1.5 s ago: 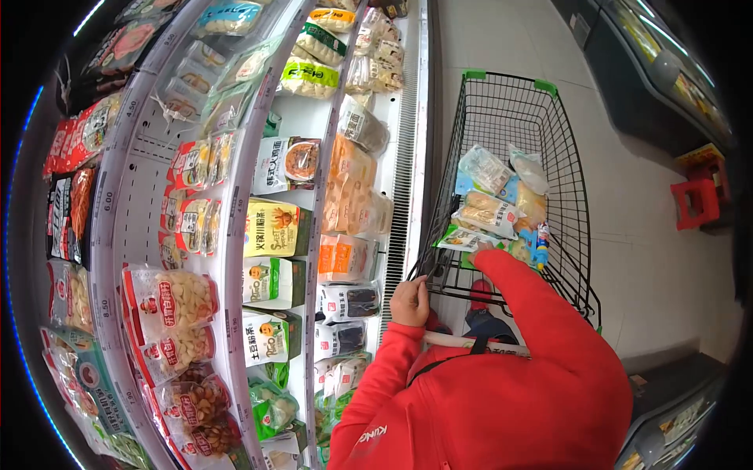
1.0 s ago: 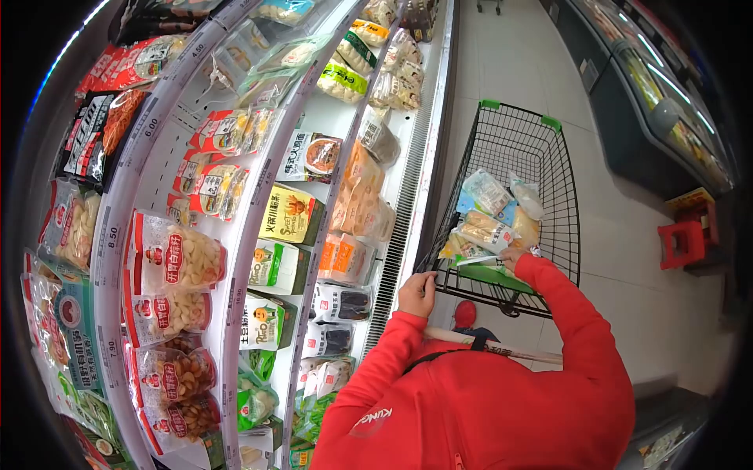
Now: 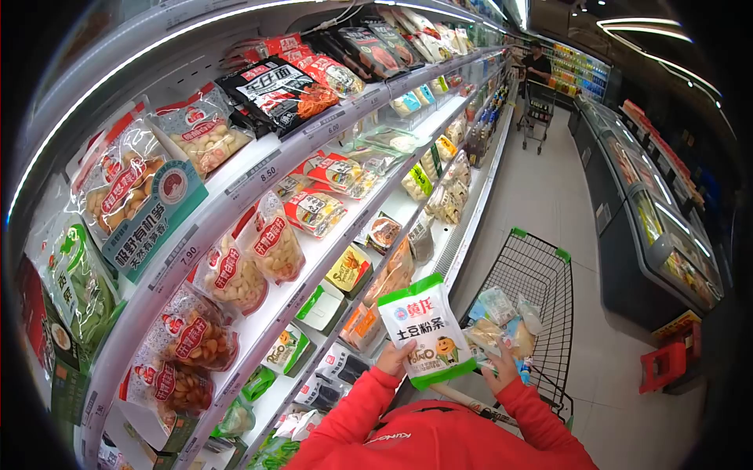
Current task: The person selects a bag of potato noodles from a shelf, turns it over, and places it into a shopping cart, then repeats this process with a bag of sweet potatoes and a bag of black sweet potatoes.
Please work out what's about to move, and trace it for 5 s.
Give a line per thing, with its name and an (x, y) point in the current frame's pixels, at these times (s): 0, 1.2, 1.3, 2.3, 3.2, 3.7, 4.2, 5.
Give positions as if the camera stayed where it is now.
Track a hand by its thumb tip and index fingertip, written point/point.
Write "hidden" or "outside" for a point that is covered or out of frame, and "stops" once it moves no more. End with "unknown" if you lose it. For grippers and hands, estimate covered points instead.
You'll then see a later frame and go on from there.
black wire shopping cart with green corners: (520, 323) (517, 321) (517, 323) (524, 326) (524, 322) (529, 313) (536, 292) (529, 248)
green and white bag of potato noodles: (426, 331) (324, 298) (318, 299) stops
left hand: (413, 343)/(418, 332) (323, 293)/(315, 283) (322, 295)/(319, 278) (469, 369)/(472, 361) (469, 366)/(472, 359) (482, 352)/(486, 347) (498, 326)/(500, 324) (519, 257)/(518, 258)
right hand: (483, 372)/(486, 355) (463, 394)/(462, 390) (463, 394)/(462, 392) (477, 387)/(482, 388) (538, 384)/(541, 384) (554, 371)/(556, 375) (567, 342)/(568, 345) (571, 279)/(572, 283)

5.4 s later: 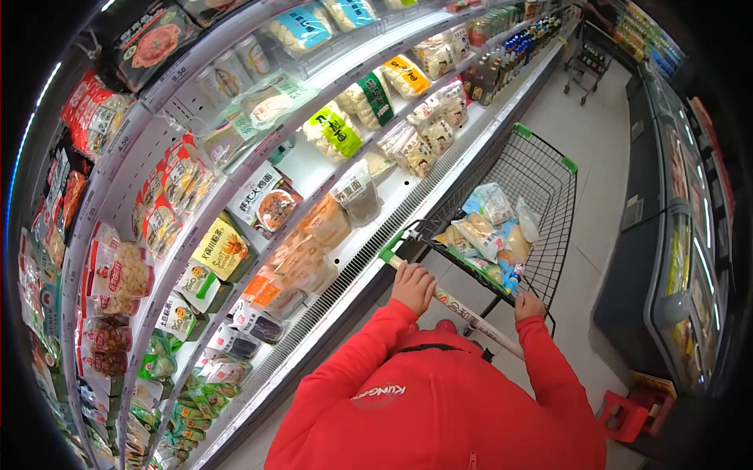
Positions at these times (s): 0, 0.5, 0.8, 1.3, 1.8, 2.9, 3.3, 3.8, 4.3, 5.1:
black wire shopping cart with green corners: (500, 229) (539, 215) (544, 219) (525, 266) (481, 318) (417, 310) (393, 317) (398, 313) (399, 319) (405, 318)
left hand: (433, 284)/(431, 279) (445, 283)/(444, 264) (402, 366)/(396, 366) (393, 418)/(393, 419) (351, 449)/(356, 449) (162, 323)/(161, 322) (151, 332)/(149, 324) (180, 290)/(180, 289) (182, 288)/(182, 288) (212, 285)/(208, 275)
right hand: (520, 296)/(521, 300) (525, 288)/(527, 285) (503, 323)/(506, 299) (471, 365)/(468, 340) (417, 358)/(415, 335) (337, 316)/(342, 305) (320, 319)/(329, 310) stops

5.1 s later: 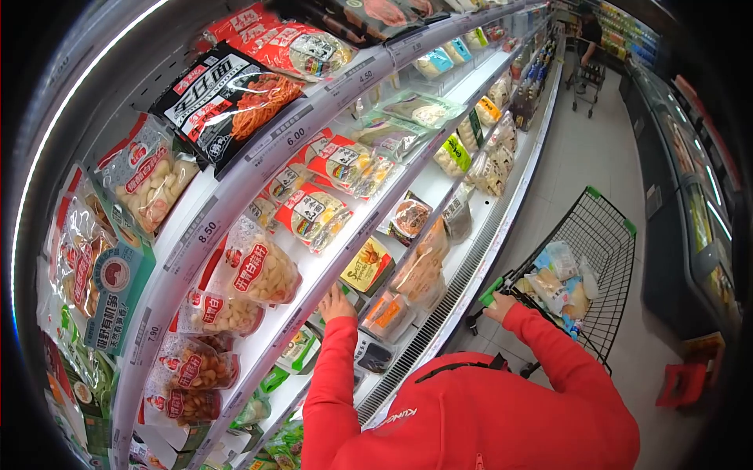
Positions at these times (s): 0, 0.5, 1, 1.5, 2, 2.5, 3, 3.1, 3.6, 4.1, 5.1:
black wire shopping cart with green corners: (567, 282) (583, 284) (603, 295) (620, 275) (629, 243) (635, 216) (649, 200) (651, 198) (662, 192) (645, 179) (651, 171)
left hand: (344, 299)/(337, 289) (382, 319)/(385, 314) (524, 313)/(532, 309) (551, 292)/(557, 286) (570, 281)/(571, 275) (605, 259)/(602, 255) (624, 236)/(619, 241) (626, 233)/(619, 239) (654, 232)/(649, 236) (658, 222)/(656, 230) (668, 212)/(668, 220)
right hand: (485, 312)/(492, 300) (558, 357)/(566, 352) (601, 377)/(603, 378) (636, 345)/(636, 346) (656, 311)/(656, 312) (670, 272)/(669, 276) (682, 237)/(682, 239) (682, 232)/(683, 231) (688, 216)/(687, 211) (676, 199)/(673, 189) (670, 171)/(668, 169)

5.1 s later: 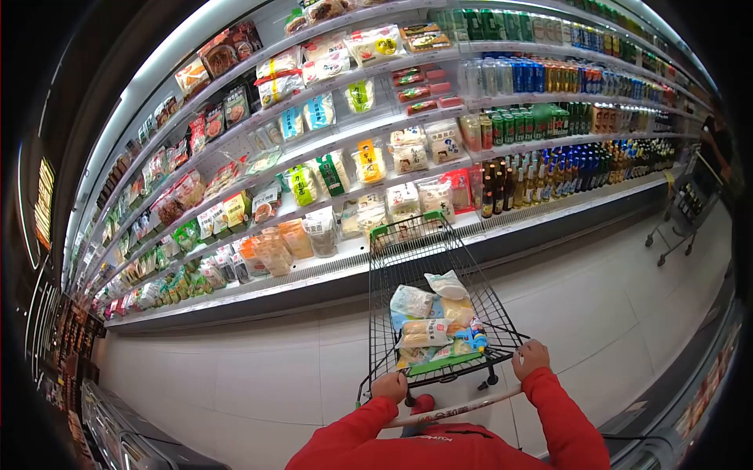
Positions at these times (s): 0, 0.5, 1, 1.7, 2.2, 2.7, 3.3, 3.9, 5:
black wire shopping cart with green corners: (429, 311) (432, 313) (398, 286) (384, 262) (384, 255) (366, 249) (356, 250) (345, 257) (307, 272)
left hand: (402, 375)/(398, 383) (422, 388)/(419, 396) (420, 362)/(421, 369) (421, 316)/(425, 324) (419, 293)/(423, 301) (403, 285)/(409, 292) (384, 282)/(390, 290) (372, 286)/(377, 295) (339, 294)/(344, 300)
right hand: (518, 356)/(522, 350) (540, 319)/(539, 328) (504, 271)/(508, 276) (455, 220)/(462, 224) (488, 64)/(473, 63) (493, 60)/(478, 56) (490, 58)/(472, 50) (442, 79)/(430, 61) (330, 113)/(310, 102)

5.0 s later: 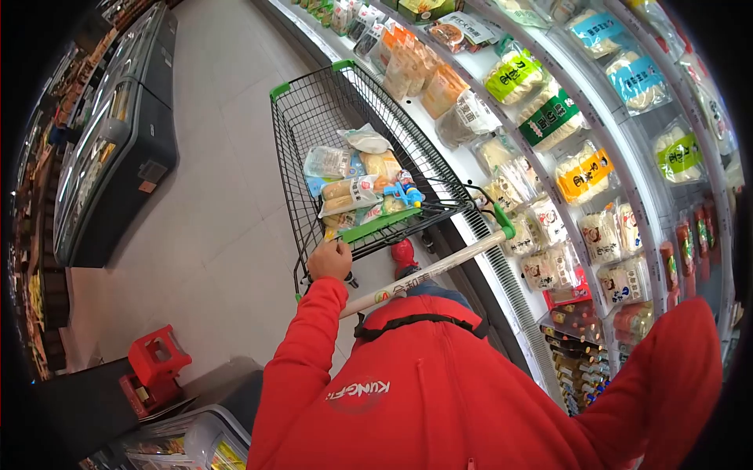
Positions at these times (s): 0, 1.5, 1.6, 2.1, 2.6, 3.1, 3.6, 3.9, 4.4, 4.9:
black wire shopping cart with green corners: (359, 170) (310, 81) (301, 63) (288, 55) (280, 42) (276, 28) (259, 19) (252, 13) (262, 4) (266, 8)
left hand: (341, 241)/(338, 250) (284, 131)/(282, 140) (279, 122)/(277, 131) (268, 103)/(267, 111) (258, 83)/(257, 90) (250, 67)/(250, 72) (238, 53)/(238, 57) (242, 37)/(239, 40) (256, 23)/(254, 28) (259, 23)/(258, 25)

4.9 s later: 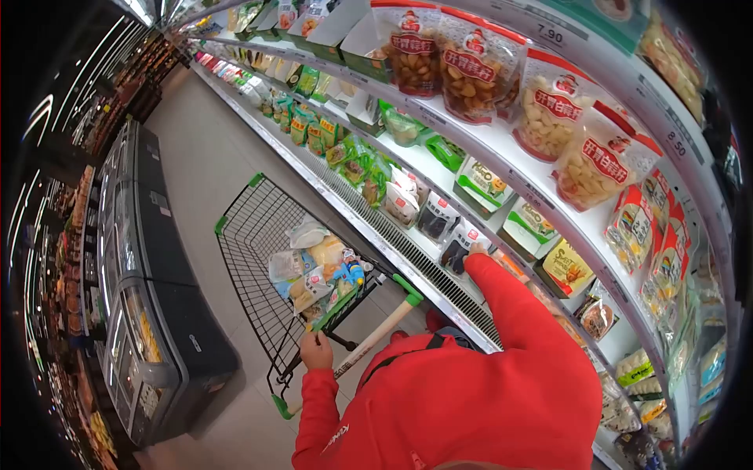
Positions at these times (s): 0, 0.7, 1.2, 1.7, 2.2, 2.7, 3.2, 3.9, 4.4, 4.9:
black wire shopping cart with green corners: (300, 270) (299, 277) (295, 275) (291, 281) (281, 270) stops
white and clear bag of black corn: (462, 248) (462, 251) (465, 251) (417, 230) (312, 323) (273, 340) (309, 330) (304, 335) (317, 338) (407, 265)
left hand: (320, 334)/(319, 337) (315, 363)/(316, 363) (318, 364)/(317, 367) (304, 358)/(303, 358) (297, 364)/(259, 373) (265, 383)/(269, 362) (285, 374)/(298, 353) (285, 381)/(295, 361) (311, 369)/(331, 350) (322, 333)/(332, 325)
right hand: (466, 258)/(473, 245) (463, 241)/(472, 223) (448, 257)/(456, 245) (432, 252)/(432, 239) (299, 360)/(291, 344) (309, 362)/(292, 338) (331, 354)/(325, 343) (335, 358)/(325, 349) (328, 329)/(309, 312) (429, 270)/(425, 262)

